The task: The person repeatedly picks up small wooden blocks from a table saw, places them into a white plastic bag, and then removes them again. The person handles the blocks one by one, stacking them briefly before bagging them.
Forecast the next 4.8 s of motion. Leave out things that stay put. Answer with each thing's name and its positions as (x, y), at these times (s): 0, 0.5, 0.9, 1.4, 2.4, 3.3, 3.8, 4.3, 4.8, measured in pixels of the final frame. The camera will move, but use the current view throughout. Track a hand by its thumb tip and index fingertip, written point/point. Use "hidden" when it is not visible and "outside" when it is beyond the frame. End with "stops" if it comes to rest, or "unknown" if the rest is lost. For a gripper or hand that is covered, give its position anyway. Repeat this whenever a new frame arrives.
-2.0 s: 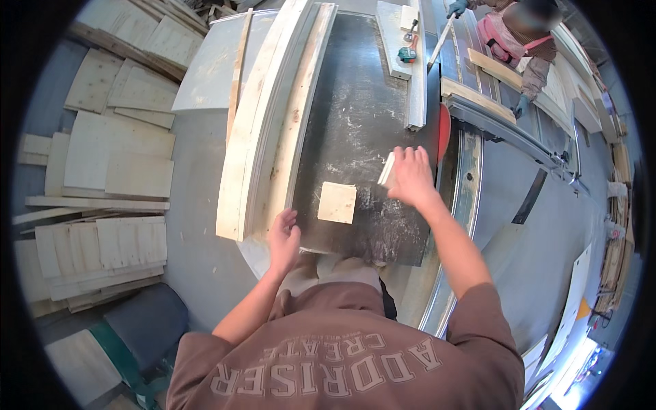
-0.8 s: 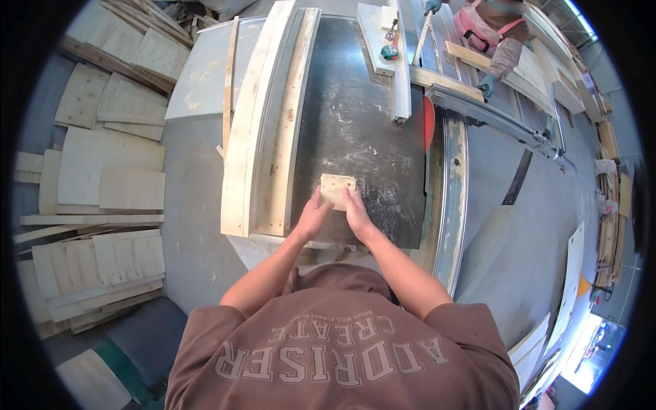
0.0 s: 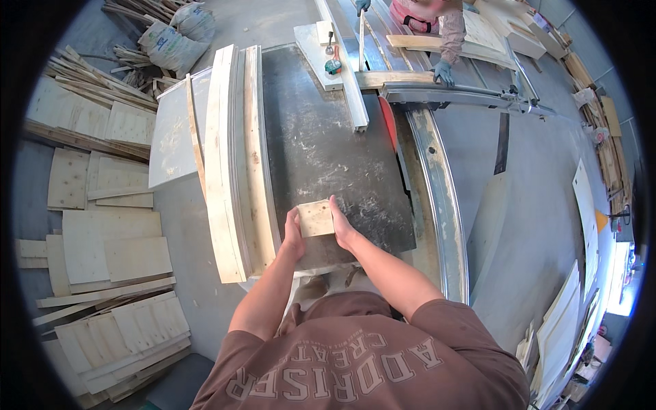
small plywood block bundle: hidden hidden hidden hidden hidden (412, 165) (412, 165) (386, 156) (341, 217)
left hand: (294, 208)/(315, 209) (292, 216)/(290, 209) (322, 240)/(315, 225) (322, 243)/(315, 228) (322, 243)/(313, 229) (321, 242)/(312, 227) (321, 241)/(312, 227) (322, 244)/(313, 229) (315, 245)/(311, 206)
right hand: (333, 195)/(315, 206) (337, 207)/(339, 218) (354, 237)/(360, 239) (356, 238)/(360, 241) (353, 230)/(358, 232) (352, 237)/(357, 239) (370, 198)/(392, 191) (371, 178)/(394, 169) (348, 235)/(342, 208)

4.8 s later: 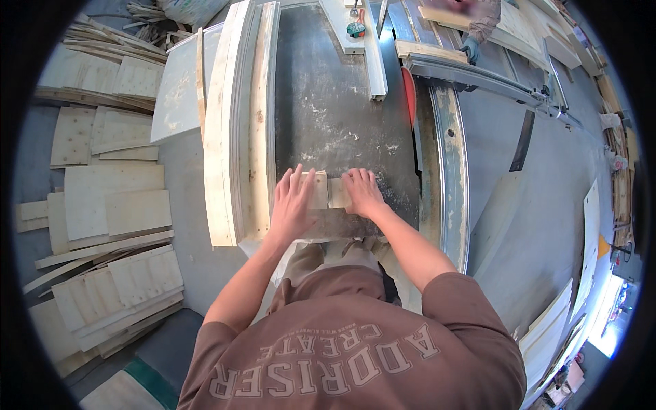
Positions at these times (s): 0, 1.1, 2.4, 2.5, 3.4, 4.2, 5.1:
left hand: (313, 215)/(313, 173) (319, 218)/(305, 182) stops
right hand: (351, 208)/(347, 179) (347, 231)/(351, 217) (347, 229)/(352, 217) (347, 229)/(352, 218) (346, 229)/(351, 218) (347, 231)/(352, 220) (385, 141)/(415, 139)

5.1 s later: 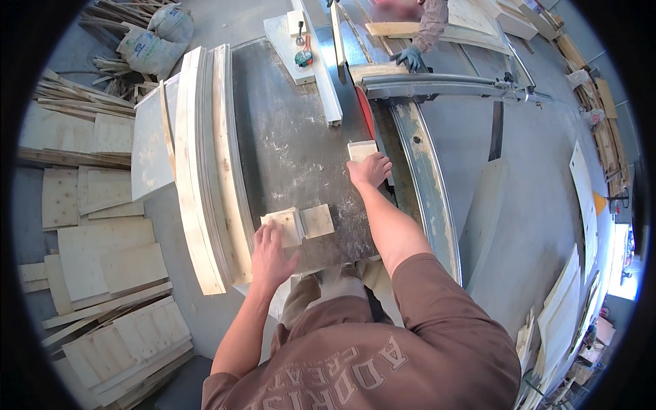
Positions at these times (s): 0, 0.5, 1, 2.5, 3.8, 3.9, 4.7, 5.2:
small plywood block bundle: (363, 153) (326, 224) (320, 220) (309, 223) stops
left hand: (296, 254)/(279, 226) (286, 250)/(273, 222) (287, 244)/(273, 219) (297, 251)/(281, 223) stops
right hand: (351, 164)/(381, 156) (310, 234)/(334, 219) (311, 233)/(328, 219) (319, 233)/(308, 207) (315, 238)/(303, 197) (316, 233)/(315, 193) (330, 221)/(336, 194) (352, 161)/(381, 163)

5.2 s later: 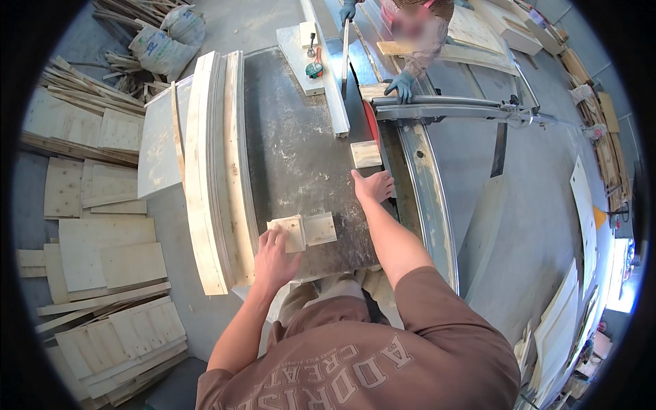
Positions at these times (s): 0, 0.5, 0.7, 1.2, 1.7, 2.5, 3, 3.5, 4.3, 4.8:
small plywood block bundle: (366, 154) (371, 155) (371, 182) (363, 196) (321, 224) stops
left hand: (298, 256)/(285, 232) (299, 259)/(286, 233) (298, 258)/(286, 233) (299, 256)/(285, 231) (298, 254)/(286, 231) (293, 247)/(290, 215) stops
right hand: (357, 173)/(385, 176) (356, 161)/(361, 145) (356, 186)/(360, 173) (354, 208)/(378, 193) (312, 240)/(338, 218) (327, 237)/(314, 213) stops

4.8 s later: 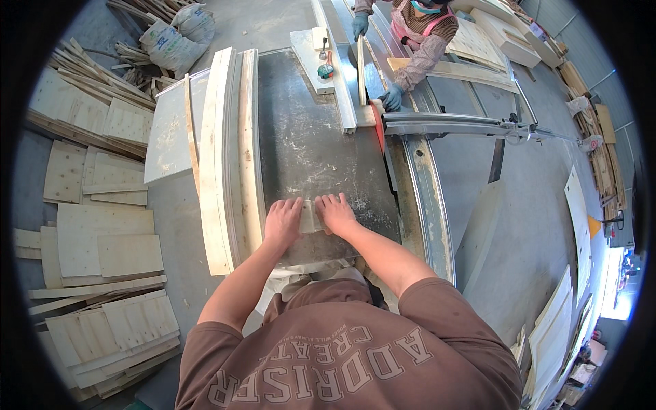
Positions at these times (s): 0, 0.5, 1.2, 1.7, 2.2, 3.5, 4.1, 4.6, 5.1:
small pale plywood block bundle: (301, 215) (301, 215) (301, 215) (295, 217) (296, 216) (296, 213) (282, 305) (275, 299) hidden
small plywood block bundle: hidden (375, 172) (337, 202) (327, 213) stops
white plastic bag: (297, 274) (297, 274) (297, 274) (297, 274) (297, 274) (284, 290) (272, 299) (266, 302) (262, 295)
left hand: (300, 233)/(300, 200) (301, 236)/(300, 200) (294, 222)/(271, 214) (294, 216)/(295, 212) (281, 229)/(274, 226) (259, 292)/(254, 292) (244, 292)/(245, 299) (225, 291)/(235, 304) (212, 282)/(228, 286)
right hand: (330, 230)/(320, 198) (355, 186)/(382, 174) (331, 216)/(354, 198) (325, 210)/(331, 211) (346, 224)/(351, 235) (303, 232)/(287, 195) (281, 318)/(272, 297) (248, 282)/(255, 284) (312, 317)/(309, 293)

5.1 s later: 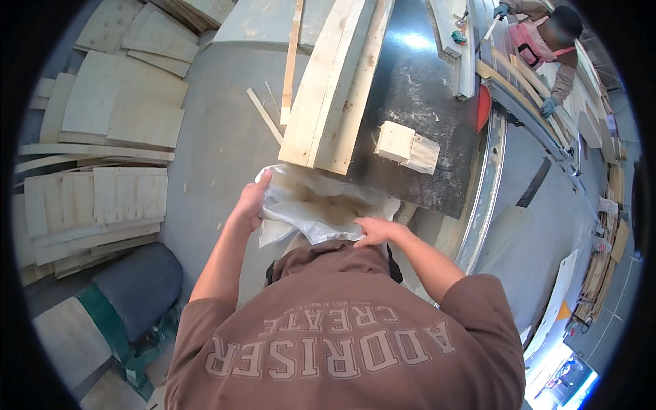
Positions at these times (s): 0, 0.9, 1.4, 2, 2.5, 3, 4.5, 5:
small square wooden block: (395, 140) (343, 203) hidden hidden hidden hidden hidden hidden
small plywood block bundle: (423, 154) (423, 154) (423, 154) (416, 152) (411, 180) (324, 220) hidden hidden
white plastic bag: (318, 207) (319, 216) (316, 215) (335, 215) (331, 212) (321, 225) (300, 230) (230, 247)
left hand: (268, 172)/(281, 183) (306, 184)/(304, 203) (281, 198)/(284, 220) (292, 198)/(294, 219) (298, 196)/(303, 210) (289, 224)/(288, 229) (246, 228)/(254, 231) (152, 226)/(164, 223)
right hand: (354, 249)/(355, 223) (349, 226)/(336, 190) (327, 209)/(335, 177) (416, 151)/(416, 152) (422, 180)/(413, 171) (314, 208)/(314, 205) (344, 207)/(370, 200) (280, 242)/(299, 248)

